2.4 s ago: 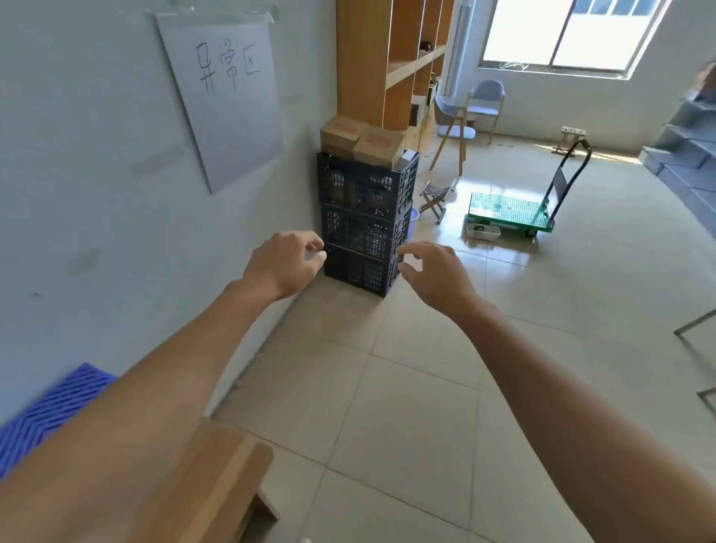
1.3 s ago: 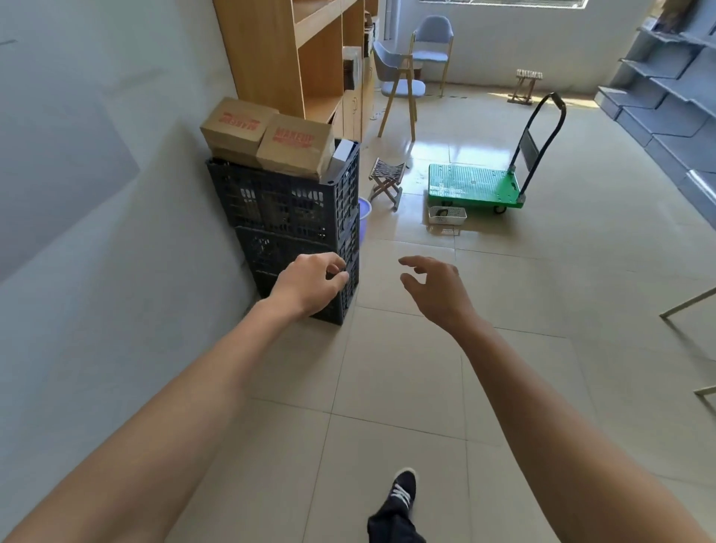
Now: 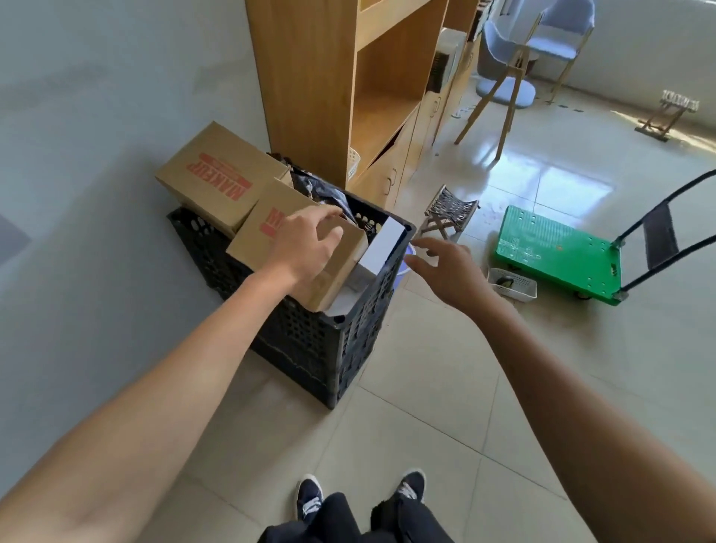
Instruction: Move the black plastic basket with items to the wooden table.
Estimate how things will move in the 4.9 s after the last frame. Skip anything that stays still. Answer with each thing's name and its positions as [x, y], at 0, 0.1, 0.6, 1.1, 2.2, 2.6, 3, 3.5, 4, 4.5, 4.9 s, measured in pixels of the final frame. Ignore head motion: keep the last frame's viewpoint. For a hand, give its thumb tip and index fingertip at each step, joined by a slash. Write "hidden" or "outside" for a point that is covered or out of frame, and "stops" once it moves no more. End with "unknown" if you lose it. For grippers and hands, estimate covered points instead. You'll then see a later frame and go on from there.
black plastic basket: [308, 263] [308, 263] [308, 263] [308, 263] [310, 266] [316, 269] [315, 273] [312, 308] [311, 413] outside outside
cardboard MAKEUP box with red seal sticker: [222, 176] [222, 176] [222, 176] [222, 176] [223, 179] [227, 182] [223, 190] [212, 268] [187, 534] outside hidden
cardboard MAKEUP box with clear tape: [296, 244] [296, 244] [296, 244] [296, 244] [303, 248] [315, 248] [331, 250] [359, 298] [381, 453] outside outside
left hand: [338, 227]/[340, 210] [331, 216]/[330, 198] [285, 223]/[256, 201] [253, 239]/[212, 250] [248, 223]/[212, 224] [260, 230]/[225, 225] [269, 240]/[237, 231] [297, 311]/[251, 323] outside outside outside
right hand: [406, 256]/[411, 240] [398, 235]/[402, 221] [371, 196]/[371, 175] [333, 194]/[333, 162] [316, 178]/[314, 158] [322, 174]/[319, 153] [327, 171]/[307, 152] [320, 200]/[283, 187] [294, 343]/[235, 331] outside outside

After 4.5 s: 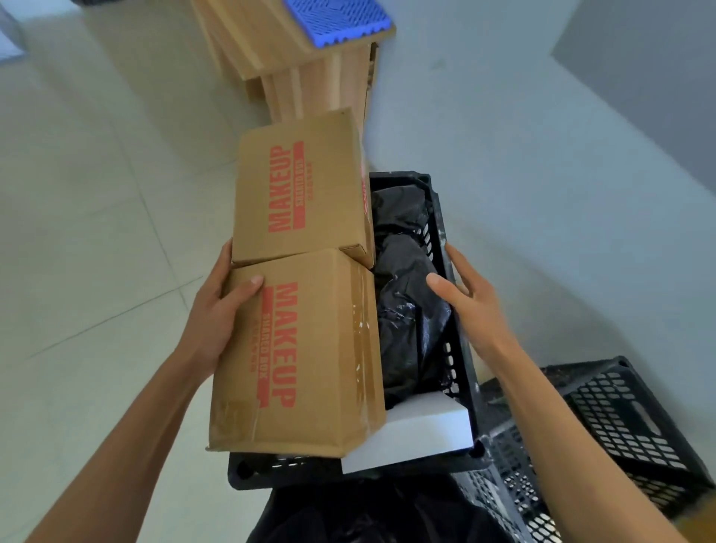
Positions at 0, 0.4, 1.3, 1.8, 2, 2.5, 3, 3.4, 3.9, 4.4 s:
black plastic basket: [364, 334] [308, 278] [219, 167] [159, 97] [147, 78] [124, 16] outside outside outside outside
cardboard MAKEUP box with red seal sticker: [302, 188] [211, 124] outside outside outside outside outside outside outside outside
cardboard MAKEUP box with clear tape: [298, 353] [241, 280] [138, 139] [59, 39] [54, 13] outside outside outside outside outside
left hand: [261, 271]/[249, 232] [187, 213]/[174, 180] [64, 73]/[43, 50] outside outside outside outside outside outside outside
right hand: [430, 274]/[446, 238] [341, 188]/[354, 159] [204, 34]/[214, 23] outside outside outside outside outside outside outside

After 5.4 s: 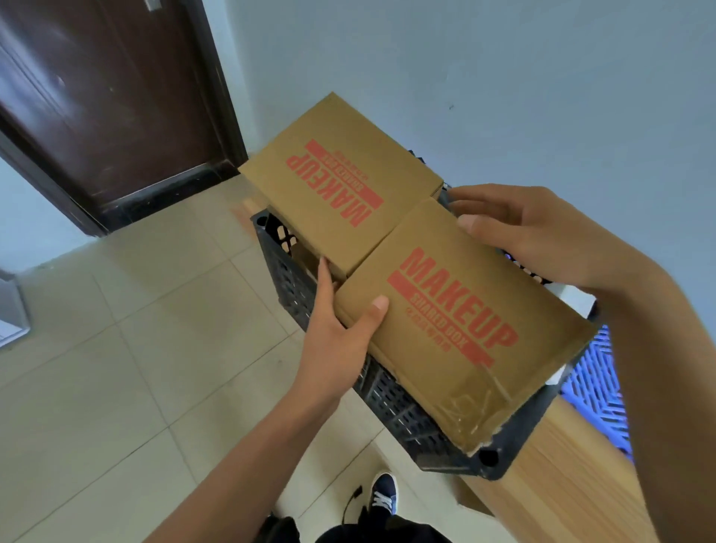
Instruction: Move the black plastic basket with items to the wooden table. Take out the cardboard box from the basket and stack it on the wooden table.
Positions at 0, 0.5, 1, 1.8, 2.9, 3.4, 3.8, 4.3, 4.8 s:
cardboard MAKEUP box with red seal sticker: [340, 184] [319, 186] [341, 179] [320, 63] [271, 32] [248, 15] [226, 26] [256, 87] [316, 115]
left hand: [385, 295]/[325, 246] [255, 234]/[239, 194] [295, 143]/[306, 132] [270, 56]/[283, 39] [243, 75]/[256, 15] [208, 23]/[226, 11] [202, 50]/[207, 13] [226, 93]/[241, 73] [289, 117]/[302, 101]
right hand: [463, 222]/[440, 200] [389, 202]/[428, 164] [394, 177]/[434, 152] [368, 74]/[394, 47] [271, 6]/[341, 22] [261, 54]/[283, 33] [223, 60]/[251, 29] [259, 110]/[287, 94] [317, 133]/[342, 128]

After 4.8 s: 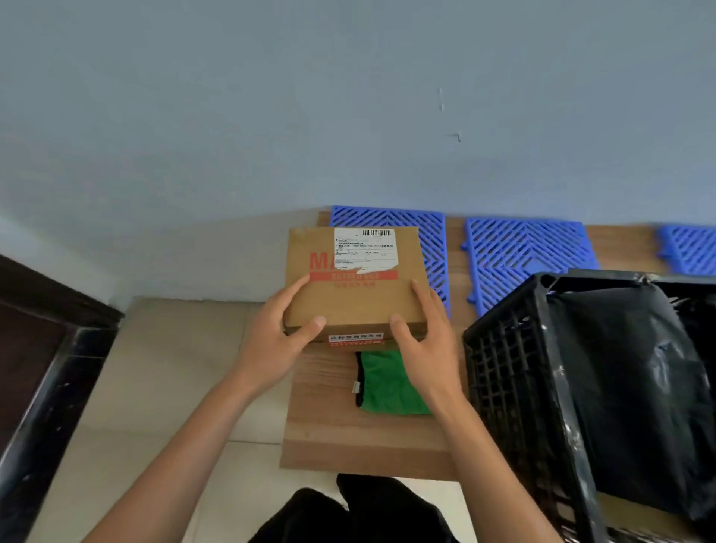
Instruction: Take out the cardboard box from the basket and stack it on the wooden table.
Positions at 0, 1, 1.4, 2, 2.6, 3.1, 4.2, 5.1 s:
cardboard MAKEUP box with red seal sticker: [357, 284] [378, 219] [384, 211] [381, 210] [374, 218] stops
left hand: [323, 318]/[309, 274] [345, 237]/[339, 206] [353, 234]/[347, 204] [347, 229]/[343, 211] [344, 274]/[346, 257] [413, 355]/[420, 327] outside outside
right hand: [393, 314]/[416, 277] [401, 247]/[415, 216] [414, 238]/[422, 209] [411, 247]/[428, 220] [401, 283]/[416, 249] [502, 395]/[518, 347] outside outside

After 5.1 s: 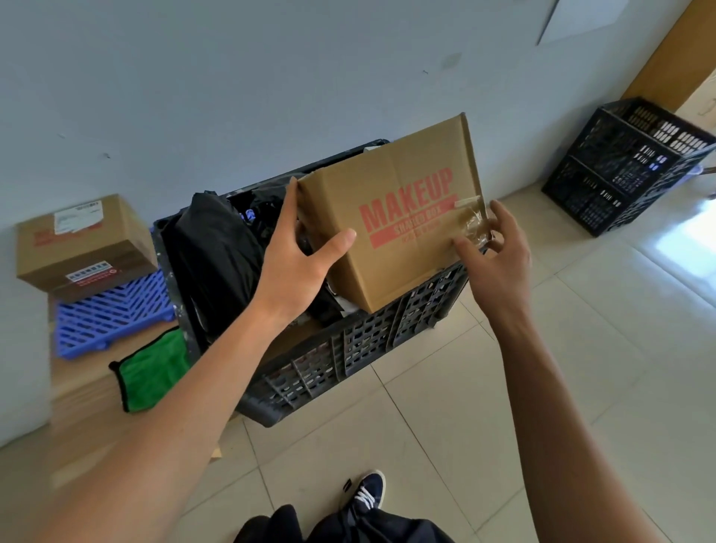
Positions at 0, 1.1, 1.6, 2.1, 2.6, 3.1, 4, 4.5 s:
cardboard MAKEUP box with clear tape: [392, 213] outside outside outside outside outside outside outside
left hand: [356, 227]/[301, 178] [84, 423]/outside outside outside outside outside outside outside
right hand: [455, 235]/[491, 199] [240, 267]/[254, 260] [173, 376]/[133, 305] [145, 309]/[137, 299] [157, 300]/[228, 235] [65, 347]/[159, 250] [110, 252]/[85, 173] outside

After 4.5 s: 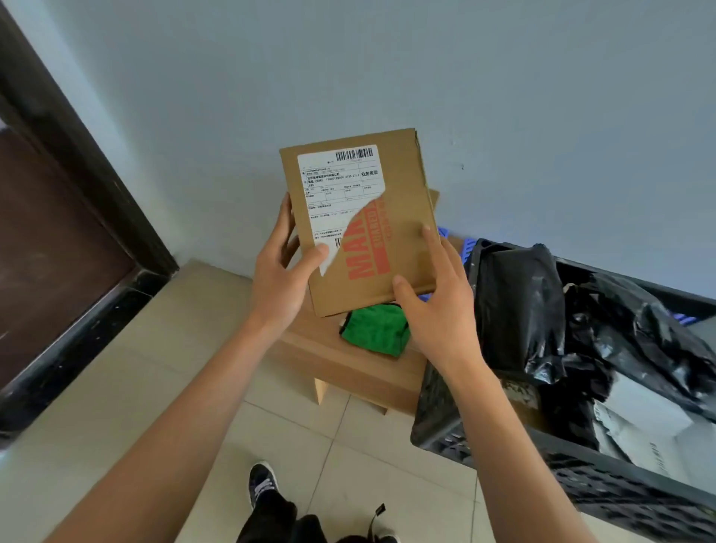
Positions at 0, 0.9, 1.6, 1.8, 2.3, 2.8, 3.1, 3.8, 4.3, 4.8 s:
cardboard MAKEUP box with clear tape: [358, 221] [333, 255] [351, 245] [352, 248] [362, 250] [375, 246] stops
left hand: [324, 247]/[294, 193] [303, 254]/[305, 223] [327, 243]/[326, 221] [324, 247]/[326, 230] [321, 244]/[329, 231] [337, 257]/[348, 245] [345, 257]/[353, 246] [352, 256]/[359, 246] [355, 256]/[362, 238] [327, 268]/[336, 252]
right hand: [398, 275]/[428, 222] [339, 284]/[372, 258] [370, 259]/[391, 248] [376, 261]/[390, 253] [394, 263]/[403, 253] [399, 248]/[412, 241] [389, 255]/[409, 247] [398, 256]/[412, 247] [395, 265]/[411, 254] [371, 286]/[377, 273]

